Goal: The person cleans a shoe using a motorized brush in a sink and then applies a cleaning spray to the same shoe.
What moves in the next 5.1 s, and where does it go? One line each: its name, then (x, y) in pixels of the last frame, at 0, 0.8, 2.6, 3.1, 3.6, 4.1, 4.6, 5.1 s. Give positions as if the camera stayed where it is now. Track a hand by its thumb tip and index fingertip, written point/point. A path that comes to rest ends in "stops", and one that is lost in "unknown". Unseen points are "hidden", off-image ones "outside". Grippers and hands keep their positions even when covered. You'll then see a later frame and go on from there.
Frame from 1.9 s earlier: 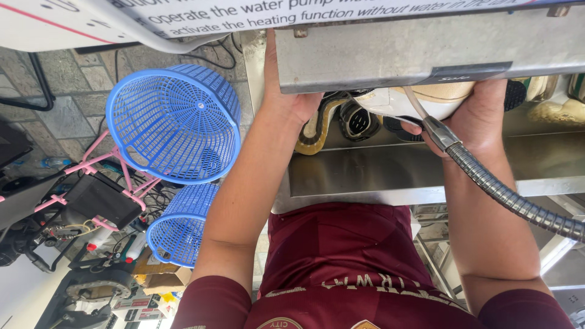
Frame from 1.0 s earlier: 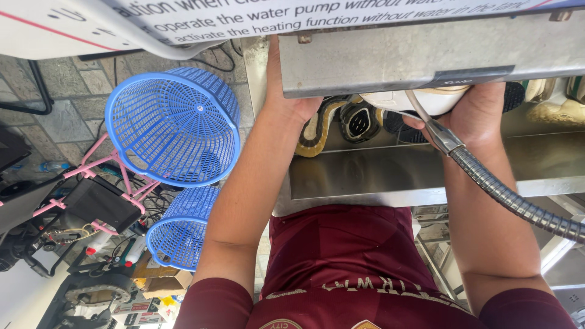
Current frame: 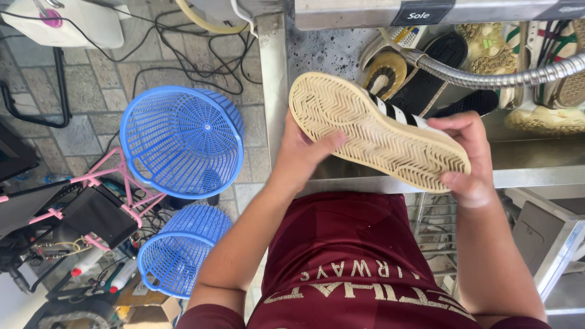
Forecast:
white sneaker with black stripes and cream sole: (379, 133) (392, 149) (232, 53) (245, 54) (262, 59) (293, 65) (286, 74) (287, 77)
blue spray gun with white bottle: hidden hidden hidden hidden outside (408, 174) (388, 153) (381, 152)
left hand: (343, 133)/(322, 92) (360, 155)/(319, 85) (199, 97)/(226, 50) (248, 124)/(223, 60) (266, 121)/(243, 62) (281, 89)/(280, 64) (277, 95)/(258, 62) (278, 98)/(258, 63)
right hand: (447, 174)/(441, 127) (461, 195)/(448, 142) unknown

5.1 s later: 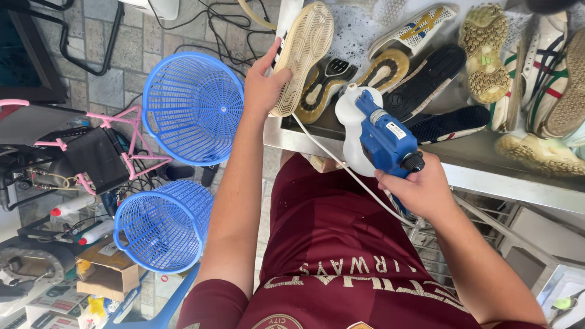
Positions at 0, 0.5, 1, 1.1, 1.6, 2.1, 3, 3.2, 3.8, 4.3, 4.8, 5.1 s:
blue spray gun with white bottle: (377, 134) (372, 133) (371, 132) (371, 131) (369, 130) (370, 130) (363, 131) stops
right hand: (380, 176)/(382, 166) (373, 174)/(375, 167) (371, 172)/(372, 167) (371, 172)/(371, 168) (369, 172)/(370, 165) (369, 171)/(369, 162) (364, 172)/(364, 165) stops

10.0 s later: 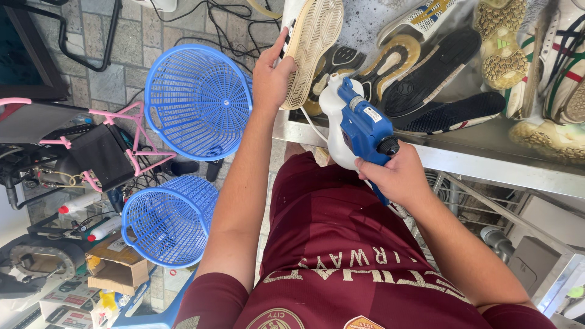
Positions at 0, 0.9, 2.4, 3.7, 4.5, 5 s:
blue spray gun with white bottle: (357, 123) (360, 122) (370, 110) (368, 112) stops
right hand: (359, 163)/(362, 155) (361, 161)/(362, 153) (369, 150)/(369, 143) (365, 152)/(365, 138) stops

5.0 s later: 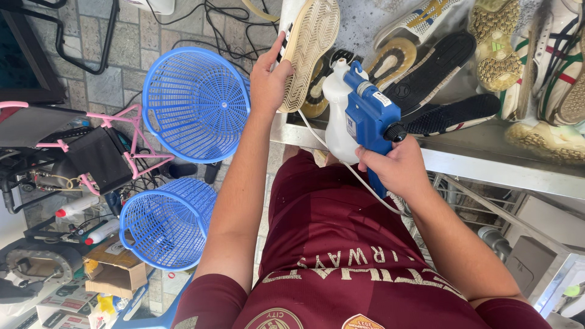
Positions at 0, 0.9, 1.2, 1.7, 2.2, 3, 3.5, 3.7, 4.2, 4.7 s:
white sneaker with black stripes and cream sole: (307, 50) (308, 52) (308, 51) (308, 52) (309, 51) (310, 52) (305, 61) (295, 69) (292, 51) (312, 49)
blue spray gun with white bottle: (363, 111) (362, 109) (362, 107) (362, 104) (363, 101) (366, 99) (372, 107) (375, 120) (371, 122) (382, 120)
left hand: (289, 69)/(280, 35) (291, 70)/(281, 34) (290, 69)/(280, 34) (290, 69)/(281, 34) (291, 69)/(281, 33) (293, 70)/(283, 35) (284, 72)/(284, 41) (265, 77)/(271, 53) (286, 93)/(265, 38) (307, 82)/(283, 40)
right hand: (361, 152)/(360, 139) (359, 149)/(359, 137) (359, 146)/(360, 137) (359, 145)/(360, 132) (359, 141)/(360, 128) (361, 138)/(362, 126) (366, 146)/(368, 130) (372, 161)/(372, 152) (368, 165)/(369, 154) (369, 158)/(376, 144)

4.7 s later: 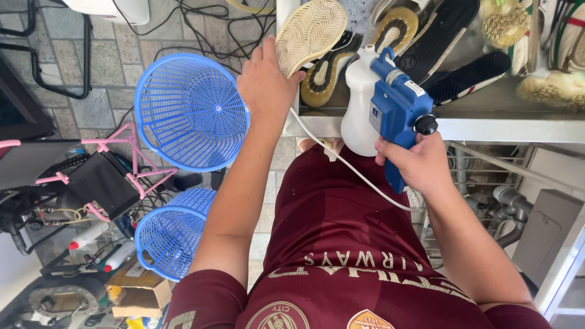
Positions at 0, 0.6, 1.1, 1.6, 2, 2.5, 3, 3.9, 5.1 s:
white sneaker with black stripes and cream sole: (302, 43) (306, 46) (306, 47) (306, 47) (306, 47) (307, 47) (306, 47) (309, 50) (312, 54)
blue spray gun with white bottle: (387, 103) (381, 102) (377, 100) (374, 101) (372, 100) (368, 105) (367, 111) (370, 119) (382, 107)
left hand: (302, 78)/(270, 39) (307, 81)/(273, 41) (307, 82)/(272, 42) (306, 82)/(272, 42) (307, 83)/(272, 43) (307, 83)/(273, 42) (306, 83)/(273, 43) (305, 87)/(276, 47) (306, 91)/(281, 54)
right hand: (379, 145)/(384, 129) (376, 143)/(378, 130) (373, 142)/(375, 131) (369, 142)/(372, 131) (368, 141)/(370, 130) (365, 145)/(367, 135) (366, 151)/(368, 143) (369, 160)/(371, 148) (373, 150)/(380, 130)

